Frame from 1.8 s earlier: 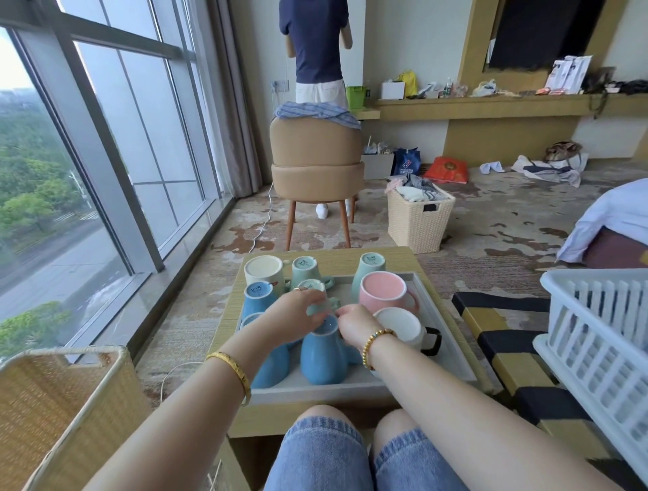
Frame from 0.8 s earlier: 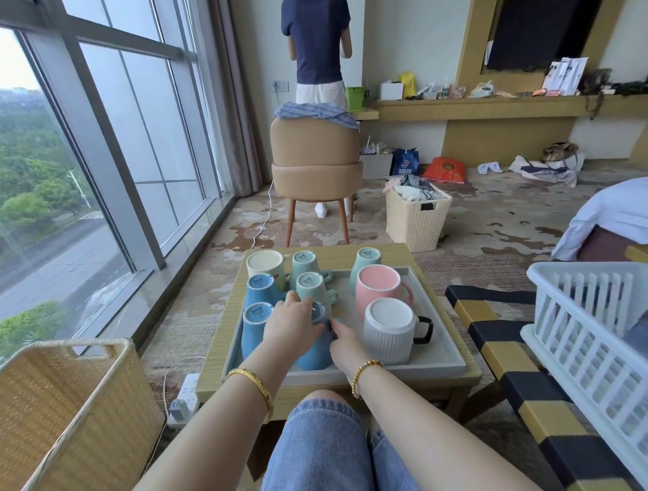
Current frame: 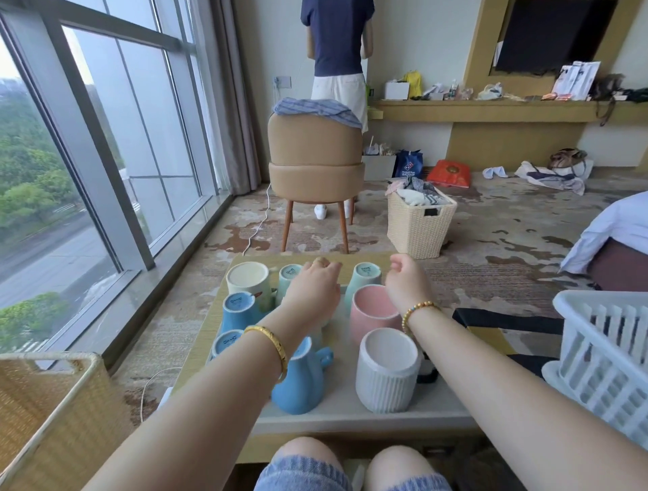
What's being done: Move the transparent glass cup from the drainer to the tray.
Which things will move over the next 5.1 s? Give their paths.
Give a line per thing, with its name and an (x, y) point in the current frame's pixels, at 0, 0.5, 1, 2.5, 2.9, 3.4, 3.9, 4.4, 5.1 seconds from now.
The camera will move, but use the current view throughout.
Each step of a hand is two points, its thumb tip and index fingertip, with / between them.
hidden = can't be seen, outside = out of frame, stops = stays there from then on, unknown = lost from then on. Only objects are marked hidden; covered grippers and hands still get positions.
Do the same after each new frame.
mint green mug: (363, 279) (367, 278) (342, 293) (338, 275) stops
pink mug: (375, 312) (375, 312) (375, 312) (365, 313) (347, 322) (348, 320) (354, 313) (346, 309) (346, 309)
white ribbed mug with black handle: (388, 370) (388, 370) (388, 370) (388, 370) (388, 370) (388, 370) (388, 370) (392, 380) (355, 380)
left hand: (333, 279)/(337, 259) (361, 280)/(361, 255) (354, 280)/(345, 260) (367, 320)/(357, 303) (356, 318)/(350, 277) (364, 326)/(350, 278) (371, 314)/(350, 287) (421, 376)/(395, 322) (383, 375)/(358, 320)
right hand: (397, 270)/(391, 254) (381, 270)/(388, 281) (358, 274)/(363, 283) (401, 311)/(395, 312) (377, 308)/(363, 314) (384, 317)/(365, 317) (395, 319)/(380, 308) (418, 358)/(411, 333) (381, 362)/(377, 332)

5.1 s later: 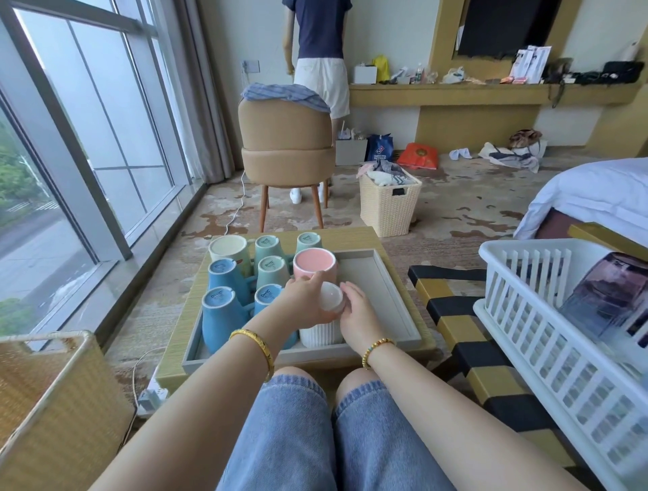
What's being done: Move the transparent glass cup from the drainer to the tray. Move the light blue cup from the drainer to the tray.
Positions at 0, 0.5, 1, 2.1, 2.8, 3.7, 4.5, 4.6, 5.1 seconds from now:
brownish-purple transparent glass: (614, 285) (614, 285) (614, 285) (614, 285) (614, 285) (613, 279) (503, 215) (469, 216) (369, 245)
left hand: (344, 310)/(324, 272) (344, 315)/(324, 271) (349, 309)/(318, 274) (577, 286)/(570, 279) (593, 315)/(589, 313) (580, 311)/(577, 287) (505, 242)/(475, 195) (475, 239)/(452, 205) (350, 246)/(354, 233)
right hand: (342, 301)/(340, 281) (348, 322)/(332, 317) (347, 318)/(333, 302) (625, 277)/(592, 264) outside (599, 261)/(644, 253) (488, 210)/(512, 195) (454, 211)/(473, 193) (353, 241)/(369, 231)

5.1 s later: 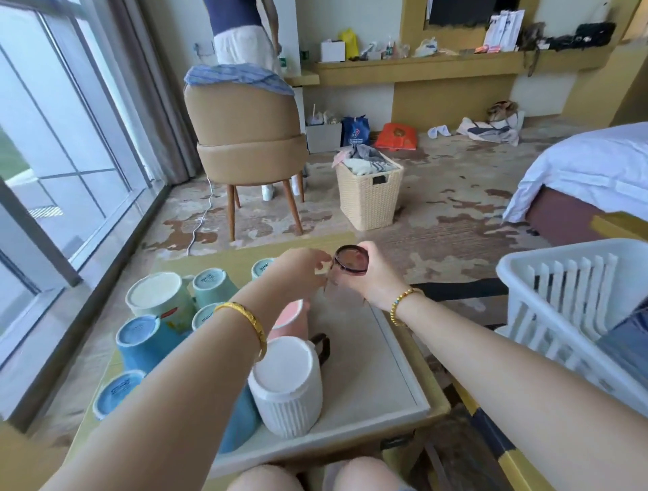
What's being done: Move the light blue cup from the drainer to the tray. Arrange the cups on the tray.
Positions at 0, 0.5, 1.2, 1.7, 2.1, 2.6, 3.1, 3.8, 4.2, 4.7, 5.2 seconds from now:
brownish-purple transparent glass: (349, 273) (327, 282) (334, 276) stops
dark blue transparent glass: (628, 344) (628, 344) (628, 344) (628, 344) (641, 347) (636, 357) (594, 248) (355, 297) (343, 310) (346, 313) (342, 310)
left hand: (323, 277)/(328, 256) (314, 268)/(319, 265) (354, 260)/(357, 253) outside/(645, 318) (624, 352)/(637, 333) (625, 356)/(625, 335) (565, 280)/(554, 215) (335, 290)/(335, 283) (330, 293)/(321, 295) (334, 304)/(322, 294) (464, 278)/(462, 276)
right hand: (327, 271)/(349, 252) (312, 285)/(330, 254) (392, 267)/(385, 253) outside (621, 343)/outside (614, 356)/outside (578, 251)/(624, 211) (333, 315)/(359, 280) (320, 321)/(344, 285) (344, 329)/(350, 287) (499, 279)/(482, 289)

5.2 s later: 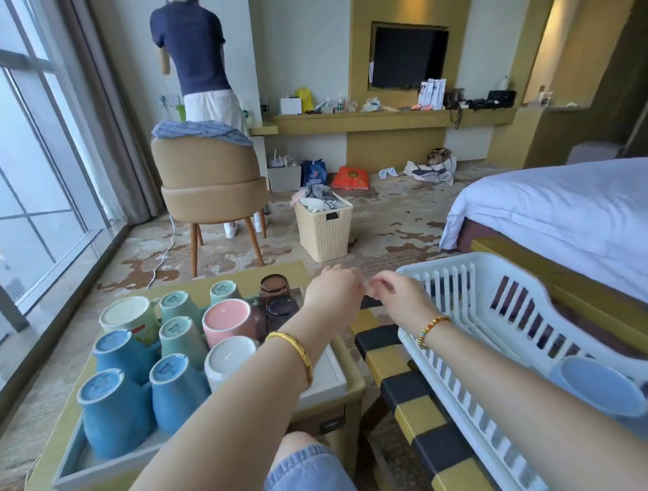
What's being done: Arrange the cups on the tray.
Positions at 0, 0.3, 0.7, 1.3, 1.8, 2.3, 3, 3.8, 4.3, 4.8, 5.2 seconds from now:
white ribbed mug with black handle: (232, 361) (232, 361) (232, 361) (232, 361) (232, 361) (232, 361) (232, 361) (232, 361) (232, 361) (232, 361) (238, 381)
light blue cup: (595, 395) (595, 395) (600, 422) (570, 403) (545, 391) (558, 373) (325, 318) (292, 350) (290, 352) (292, 352) (282, 357)
left hand: (352, 280)/(354, 280) (453, 315)/(458, 315) (501, 359)/(504, 344) (491, 357)/(493, 340) (539, 403)/(509, 321) (546, 373)/(521, 292) (342, 309)/(313, 248) (311, 350)/(282, 301) (306, 347)/(274, 303) (312, 351)/(273, 304) (257, 362)/(234, 331)
right hand: (375, 280)/(366, 288) (501, 301)/(490, 303) (556, 346)/(592, 348) (501, 359)/(518, 322) (538, 380)/(535, 387) (563, 359)/(569, 365) (348, 294)/(347, 298) (321, 330)/(316, 333) (321, 334)/(315, 337) (320, 323)/(312, 322) (263, 359)/(292, 309)

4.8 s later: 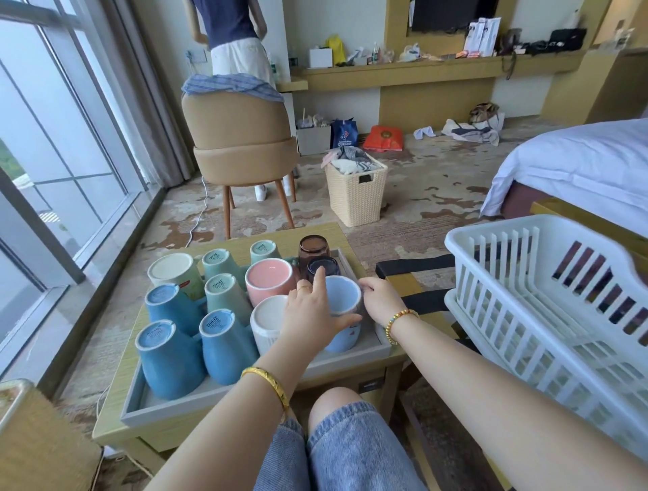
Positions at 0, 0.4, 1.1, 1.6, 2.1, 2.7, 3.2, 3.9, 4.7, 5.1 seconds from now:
blue mug: (171, 306) (171, 306) (171, 306) (171, 306) (171, 306) (172, 302) (173, 302) (148, 312) stops
mint green mug: (226, 294) (226, 294) (226, 294) (226, 294) (226, 294) (220, 294) (216, 296) (211, 296) stops
white ribbed mug with black handle: (270, 322) (285, 336) (269, 337) stops
left hand: (358, 313)/(317, 263) (302, 320)/(278, 289) (251, 278)/(249, 266) (227, 277)/(237, 272) (182, 319)/(179, 305) (176, 302)/(156, 273) (168, 303)/(159, 279) (184, 333)/(160, 305) (177, 353)/(162, 325) (177, 352)/(160, 328)
right hand: (365, 285)/(355, 284) (309, 318)/(336, 269) (325, 275)/(321, 258) (279, 280)/(280, 274) (198, 336)/(225, 310) (206, 299)/(230, 281) (197, 303)/(221, 280) (209, 282)/(219, 287) (199, 347)/(220, 304) (200, 343)/(222, 305)

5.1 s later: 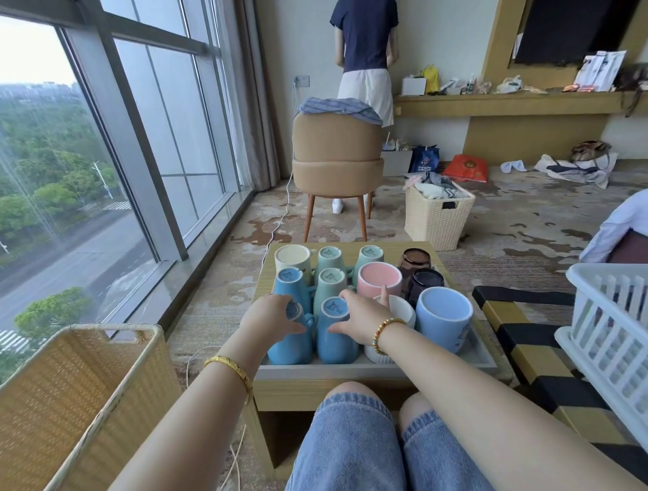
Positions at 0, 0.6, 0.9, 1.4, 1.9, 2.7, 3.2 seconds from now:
left hand: (303, 324)/(288, 302) (308, 331)/(282, 289) (297, 326)/(278, 294) (294, 321)/(279, 292) (294, 322)/(281, 302) (310, 319)/(284, 292) (331, 287)/(325, 266)
right hand: (324, 321)/(340, 294) (325, 326)/(342, 294) (337, 318)/(349, 300) (333, 316)/(346, 304) (330, 319)/(335, 298) (328, 324)/(347, 290) (387, 291)/(382, 284)

